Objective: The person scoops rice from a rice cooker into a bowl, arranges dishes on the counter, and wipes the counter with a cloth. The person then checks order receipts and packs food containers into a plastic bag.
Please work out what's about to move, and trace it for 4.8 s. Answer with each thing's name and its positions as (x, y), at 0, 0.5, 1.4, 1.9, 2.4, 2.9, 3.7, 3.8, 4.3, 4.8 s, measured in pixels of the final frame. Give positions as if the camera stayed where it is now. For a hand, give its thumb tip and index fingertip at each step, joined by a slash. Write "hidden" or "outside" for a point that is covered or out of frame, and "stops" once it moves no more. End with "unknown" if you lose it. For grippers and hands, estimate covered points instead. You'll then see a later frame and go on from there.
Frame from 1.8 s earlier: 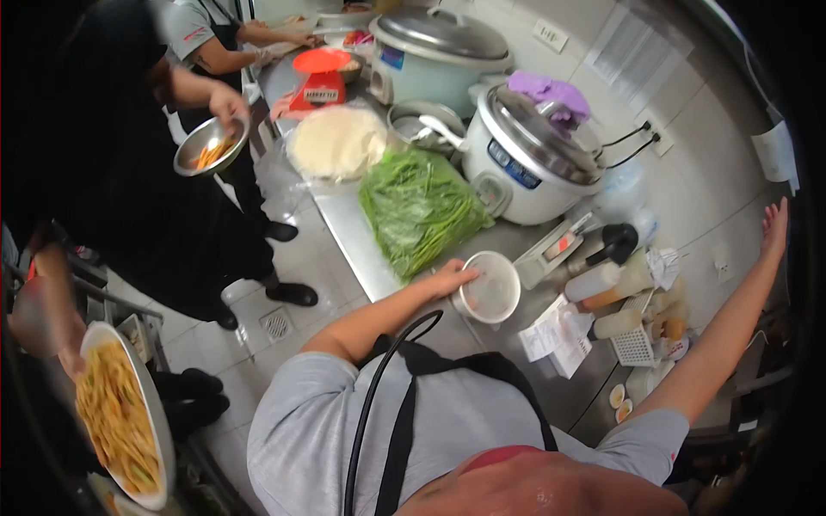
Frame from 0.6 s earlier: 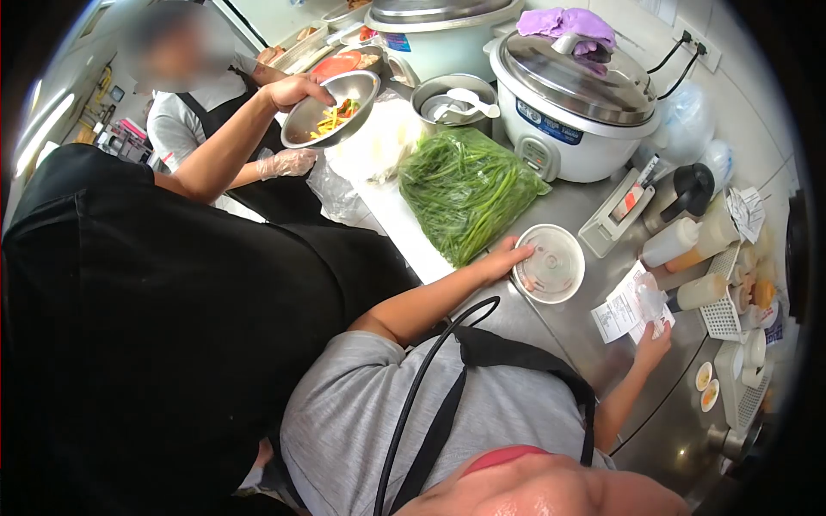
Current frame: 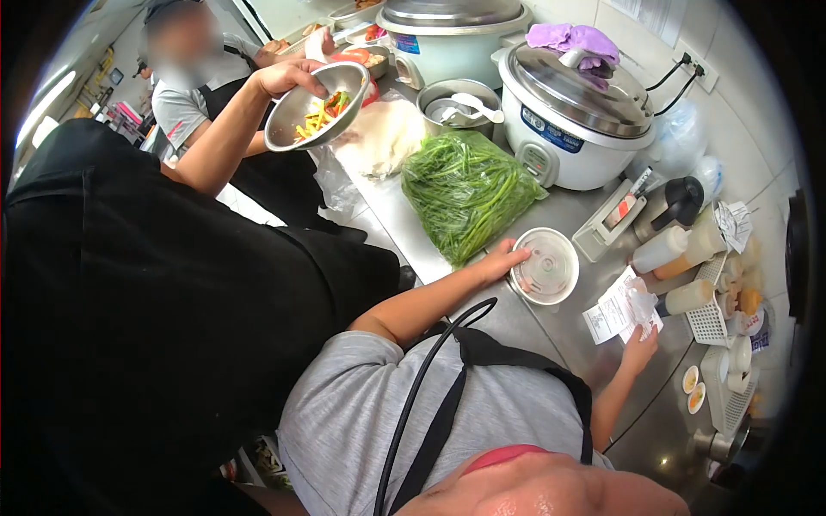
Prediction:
round white lidded food container: (543, 266) (543, 267) (545, 268) (545, 271) (543, 270) (544, 272) (546, 274) (546, 275) (560, 306) (557, 309)
left hand: (529, 250)/(525, 246) (525, 254)/(522, 251) (529, 247)/(529, 251) (530, 251)/(528, 254) (530, 245)/(531, 252) (531, 250)/(533, 253) (533, 252)/(527, 254) (535, 255)/(530, 256) (547, 286)/(542, 286) (543, 282)/(539, 283)
right hand: (640, 327)/(657, 324) (639, 328)/(654, 324) (594, 379)/(617, 378) (584, 384)/(598, 380) (583, 384)/(595, 381) (583, 384)/(595, 381) (585, 382)/(596, 378) (585, 382)/(596, 378) (598, 333)/(603, 327) (595, 290)/(593, 296)

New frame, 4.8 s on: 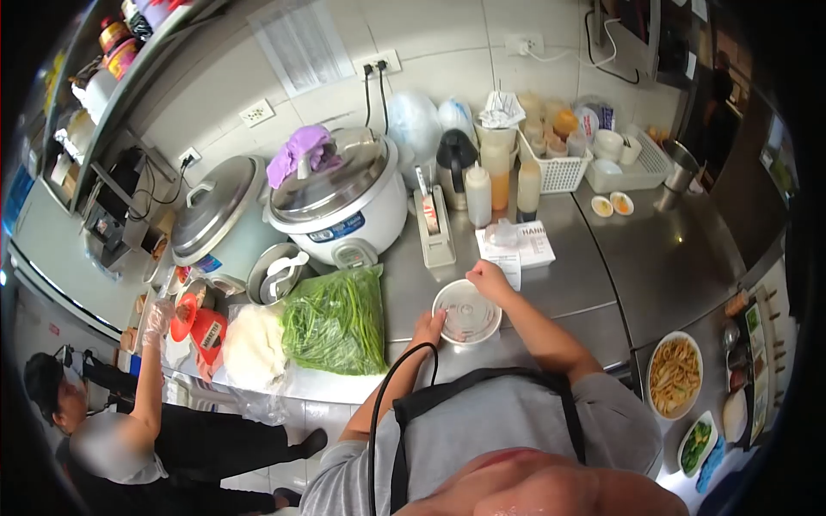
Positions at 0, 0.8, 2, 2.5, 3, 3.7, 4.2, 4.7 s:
red takeout bag: hidden hidden hidden hidden outside (352, 275) (400, 289) (447, 334)
left hand: (440, 312)/(441, 314) (402, 305)/(421, 309) unknown
right hand: (469, 273)/(474, 276) (542, 312)/(541, 308) unknown

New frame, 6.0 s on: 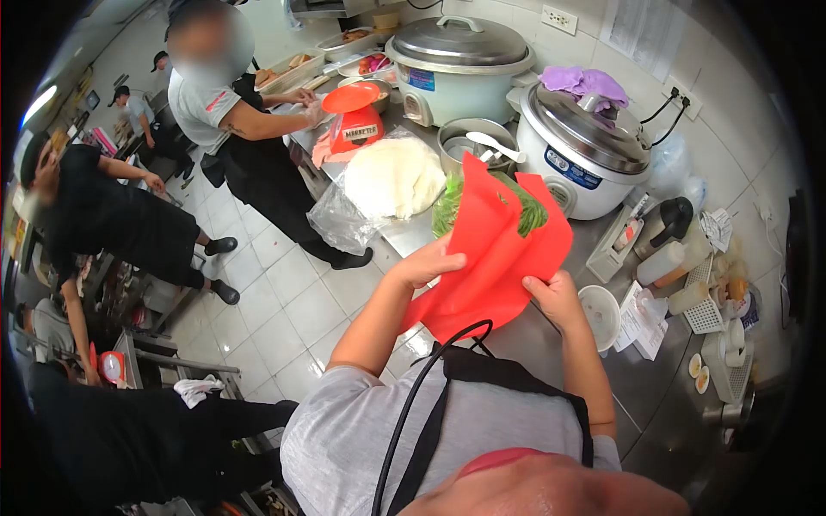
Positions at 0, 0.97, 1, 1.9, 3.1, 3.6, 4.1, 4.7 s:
round white lidded food container: (598, 317) (598, 317) (598, 317) (598, 317) (598, 317) (598, 317) (598, 317) (614, 299)
red takeout bag: (490, 258) (490, 248) (492, 249) (464, 285) (447, 269) (461, 312) (497, 327) (500, 307)
left hand: (466, 253)/(482, 236) (462, 288)/(467, 278) (466, 294)/(469, 285) (469, 284)/(460, 277) (337, 271)/(339, 261) (427, 256)/(442, 231) (494, 281)/(490, 274) (518, 254)/(509, 248)
right hand: (526, 278)/(520, 269) (523, 287)/(529, 252) (513, 292)/(515, 258) (483, 304)/(482, 301) (536, 236)/(520, 226) (510, 305)/(505, 293) (604, 351)/(599, 354) (617, 336)/(631, 314)

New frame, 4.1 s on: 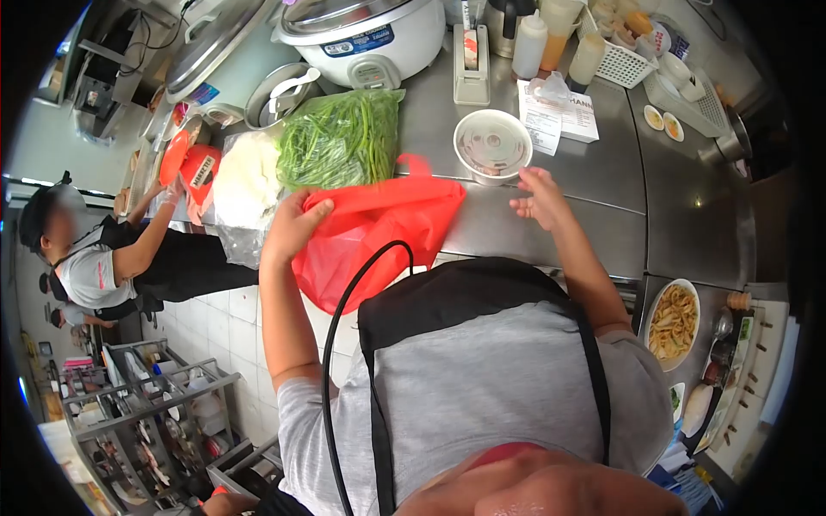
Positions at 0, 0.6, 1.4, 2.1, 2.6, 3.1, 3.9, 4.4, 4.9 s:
round white lidded food container: (492, 146) (481, 115) (459, 118) (438, 123) (475, 129) (480, 140) (520, 153) stops
red takeout bag: (374, 235) (368, 214) (398, 146) (462, 139) (487, 130) (501, 164) (508, 141) (496, 138) (495, 142)
small clear plastic sauce packet: (552, 92) (552, 92) (552, 92) (552, 92) (552, 92) (552, 92) (533, 72) (514, 53) (468, 139)
left hand: (331, 202)/(329, 198) (337, 161)/(334, 160) (490, 180)/(489, 155) (456, 159)/(465, 161) (485, 194)/(488, 174) (486, 160)/(492, 97) (450, 104)/(444, 102) (432, 99)/(440, 108) (418, 104)/(424, 110)
right hand: (522, 168)/(527, 173) (514, 146)/(516, 114) (437, 145)/(425, 136) (473, 142)/(469, 118) (490, 144)/(496, 126) (491, 134)/(485, 134) (531, 79)/(515, 71) (513, 69)/(494, 40) (539, 110)/(521, 64)

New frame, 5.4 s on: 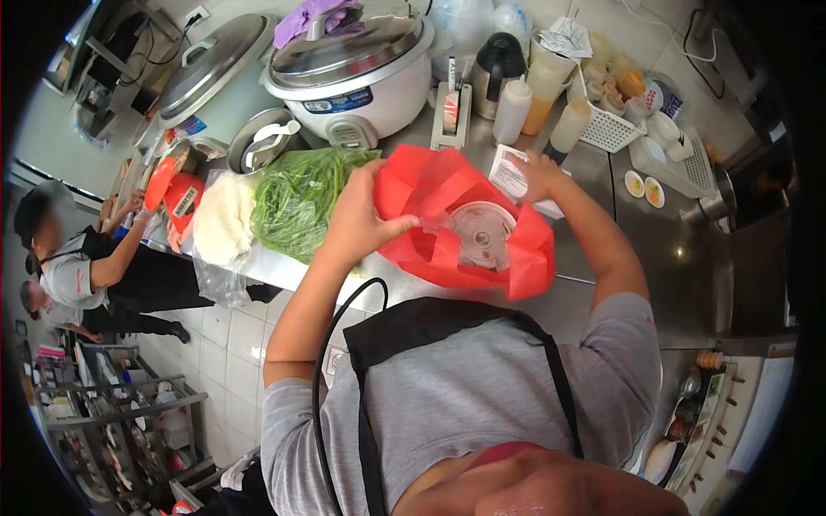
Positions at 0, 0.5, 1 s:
red takeout bag: (461, 223) (450, 231) (458, 266)
white takeout box with receipt: (527, 181) (540, 170) (403, 189)
left hand: (410, 211)/(383, 164) (384, 207)/(377, 191) (390, 164)/(406, 163)
right hand: (523, 208)/(511, 153) (543, 190)/(542, 132) (421, 252)/(424, 125)

